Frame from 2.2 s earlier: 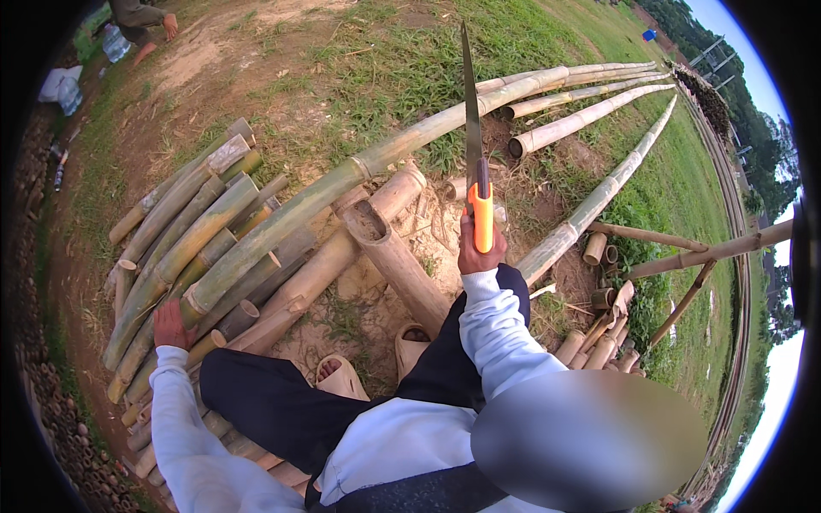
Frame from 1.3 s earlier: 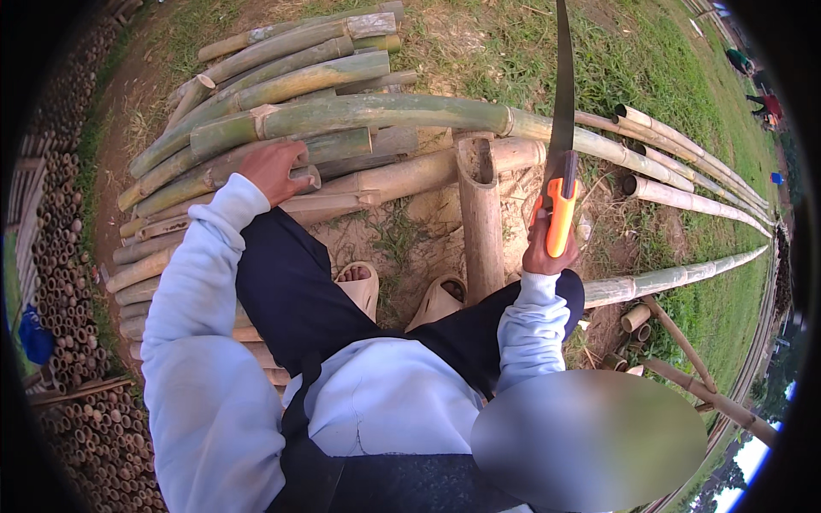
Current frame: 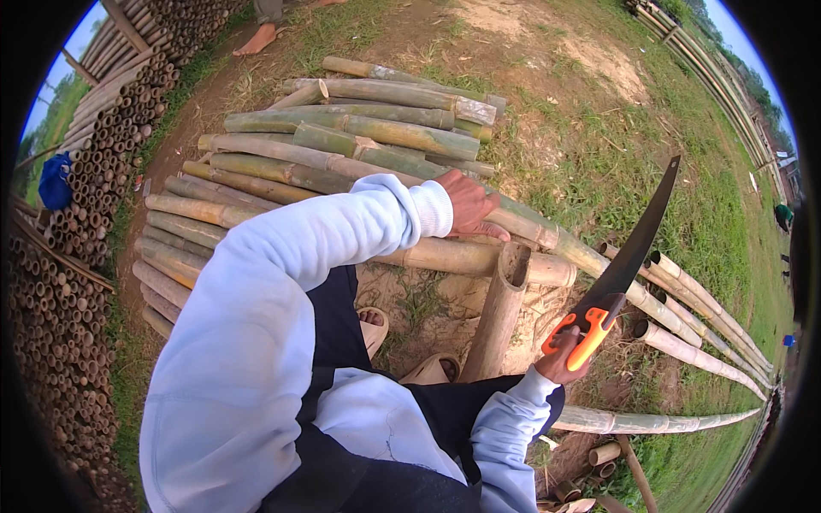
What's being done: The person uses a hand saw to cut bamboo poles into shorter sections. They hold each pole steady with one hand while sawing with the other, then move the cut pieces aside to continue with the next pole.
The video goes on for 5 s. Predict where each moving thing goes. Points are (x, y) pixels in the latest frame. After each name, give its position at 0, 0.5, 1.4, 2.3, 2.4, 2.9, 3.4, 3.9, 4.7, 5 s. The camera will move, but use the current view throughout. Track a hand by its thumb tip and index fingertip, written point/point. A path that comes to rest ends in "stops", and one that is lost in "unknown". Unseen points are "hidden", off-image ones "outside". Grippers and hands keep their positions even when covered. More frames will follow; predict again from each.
hand saw with orange handle: (620, 272) (648, 308) (644, 302) (643, 313) (644, 310) (642, 309) (641, 302) (607, 278) (579, 276) (582, 271)
thin tan bamboo stick: (378, 173) (434, 167) (461, 178) (452, 170) (451, 169) (460, 176) (446, 180) (445, 184) (438, 183) (430, 179)
left hand: (504, 242)/(474, 205) (569, 255)/(546, 224) (566, 249)/(549, 222) (574, 242)/(552, 216) (571, 239)/(548, 214) (579, 246)/(560, 221) (557, 240)/(553, 215) (548, 235)/(555, 217) (520, 233)/(537, 210) (501, 227)/(519, 194)
right hand: (577, 330)/(569, 333) (594, 338)/(596, 333) (582, 331)/(591, 327) (598, 342)/(590, 343) (600, 342)/(591, 342) (601, 340)/(591, 342) (592, 334)/(585, 337) (567, 317)/(565, 320) (547, 310)/(550, 313) (548, 307)/(549, 311)

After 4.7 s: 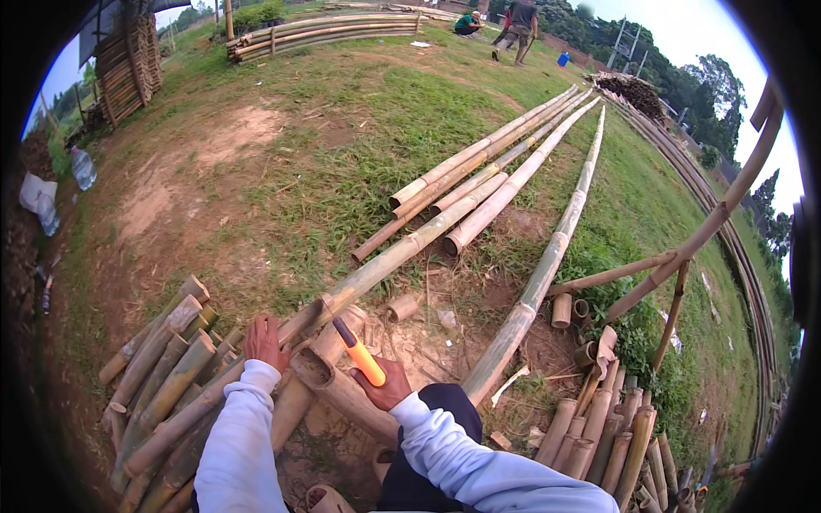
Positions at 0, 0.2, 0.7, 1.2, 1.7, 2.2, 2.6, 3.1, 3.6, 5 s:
hand saw with orange handle: (339, 324) (336, 318) (338, 320) (345, 300) (302, 343) (305, 348) (309, 352) (305, 375) (316, 378) (280, 331)
thin tan bamboo stick: (221, 389) (216, 389) (206, 400) (179, 422) (163, 450) (156, 447) (169, 428) (175, 422) (180, 414) (178, 409)
left hand: (290, 347)/(275, 323) (280, 358)/(259, 327) (275, 364)/(261, 341) (230, 410)/(217, 386) (235, 409)/(218, 375) (249, 396)/(230, 365) (236, 401)/(217, 376) stops
right hand: (352, 371)/(359, 366) (351, 368)/(359, 365) (350, 372)/(358, 368) (374, 364)/(376, 368) (357, 395)/(360, 395) (363, 399)/(370, 402) (353, 404)/(355, 402) (355, 434)/(357, 431) (367, 436)/(365, 431) (318, 386)/(322, 386)

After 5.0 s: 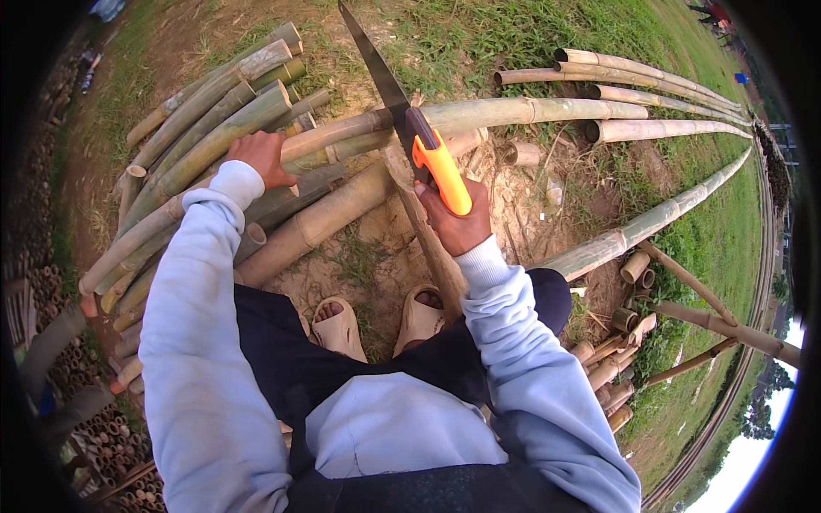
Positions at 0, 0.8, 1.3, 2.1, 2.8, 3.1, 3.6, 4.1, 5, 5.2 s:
hand saw with orange handle: (402, 113) (398, 122) (402, 122) (421, 202) (390, 189) (391, 183) (420, 249) (426, 247) (417, 243) (419, 252)
long thick green bamboo pole: (426, 122) (408, 125) (384, 130) (402, 127) (397, 166) (398, 162) (392, 164) (396, 162) (401, 159) (395, 160)
thin tan bamboo stick: (212, 183) (209, 234) (283, 303) stops
left hand: (289, 182)/(279, 146) (304, 200)/(281, 139) (300, 182)/(285, 139) (290, 181)/(281, 146) (300, 227)/(288, 200) (306, 225)/(298, 184) (326, 212)/(316, 173) (327, 207)/(316, 177) stops
right hand: (420, 199)/(422, 201) (413, 203)/(419, 204) (420, 203)/(421, 199) (440, 302)/(442, 290) (414, 271)/(419, 273) (416, 265)/(419, 263) (452, 342)/(451, 331) (457, 349)/(457, 329) (437, 328)/(440, 317) (446, 334)/(445, 321)

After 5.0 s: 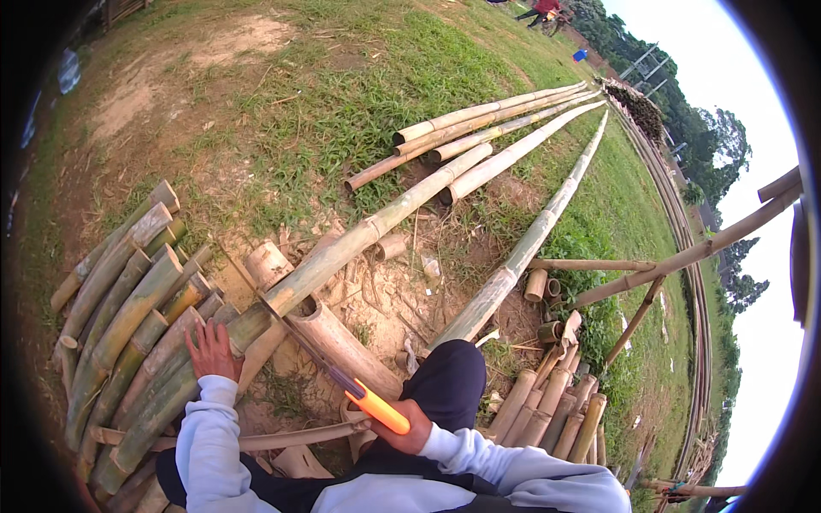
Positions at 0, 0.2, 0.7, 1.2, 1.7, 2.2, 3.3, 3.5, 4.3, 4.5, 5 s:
hand saw with orange handle: (323, 364) (329, 371) (351, 395) (268, 296) (265, 294) (271, 295) (270, 306) (268, 307) (282, 308) (316, 350) (284, 318)
long thick green bamboo pole: (289, 294) (283, 296) (283, 296) (287, 292) (286, 292) (294, 290) (270, 308) (271, 305) (294, 293) stops
left hand: (240, 356)/(219, 328) (243, 356)/(220, 330) (240, 356)/(218, 327) (243, 355)/(214, 316) (186, 444)/(160, 427) (144, 405)/(140, 400) (230, 374)/(200, 338) (230, 363)/(206, 333) (225, 370)/(213, 336) stops
right hand: (369, 426)/(369, 417) (381, 428)/(375, 418) (400, 447)/(396, 436) (302, 355)/(300, 343) (303, 357)/(304, 346) (308, 360)/(310, 348) (319, 355)/(321, 348) (309, 353)/(315, 352) (324, 375)/(323, 364) (374, 417)/(370, 408) (336, 388)/(339, 386)

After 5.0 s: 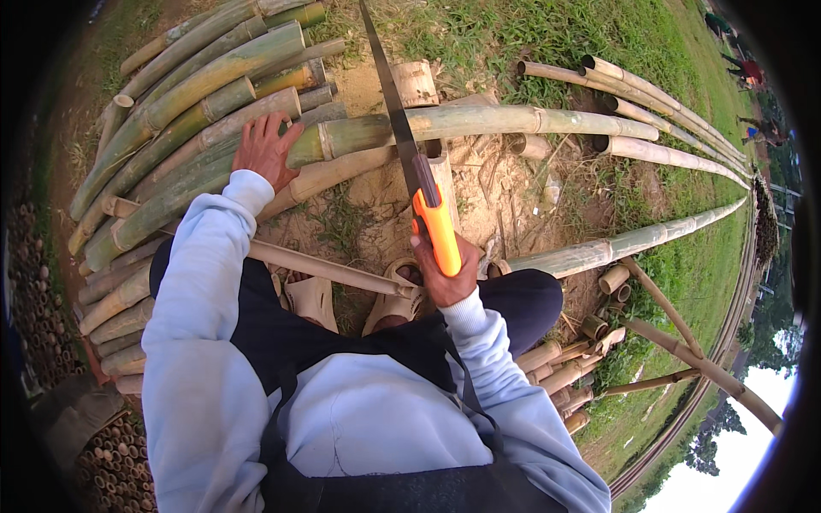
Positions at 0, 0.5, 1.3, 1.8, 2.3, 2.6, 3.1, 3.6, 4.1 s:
hand saw with orange handle: (405, 144) (412, 135) (434, 251) (433, 244) (430, 227) (412, 132) (411, 147) (426, 209) (434, 241)
right hand: (419, 248)/(422, 248) (420, 232)/(423, 229) (457, 361)/(459, 342) (452, 351)/(454, 331) (449, 339)/(451, 323) (419, 231)/(422, 226) (423, 237)/(424, 233) (446, 312)/(446, 302) (452, 344)/(454, 323)

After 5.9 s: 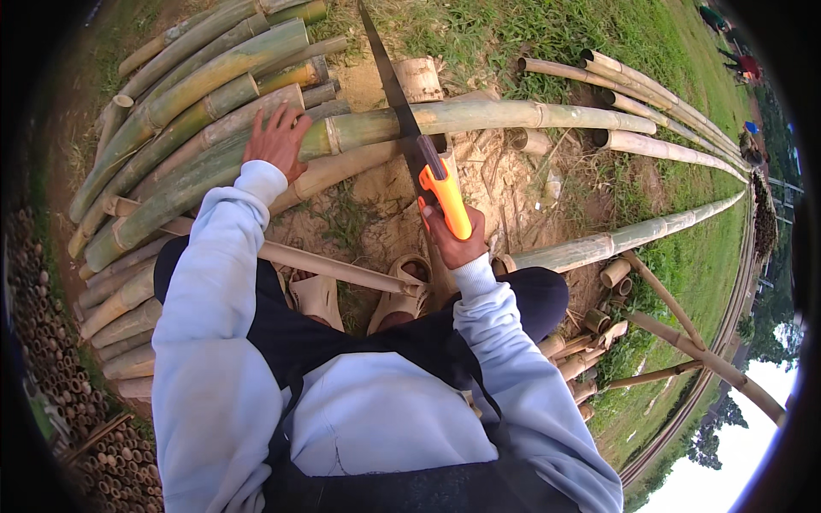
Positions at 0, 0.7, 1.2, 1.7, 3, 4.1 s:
hand saw with orange handle: (408, 126) (402, 110) (401, 98) (403, 128) (409, 121) (413, 128)
right hand: (425, 212)/(425, 210) (403, 194)/(407, 191) (406, 165)/(414, 159) (402, 207)/(409, 199) (411, 201)/(418, 194) (420, 207)/(424, 208)

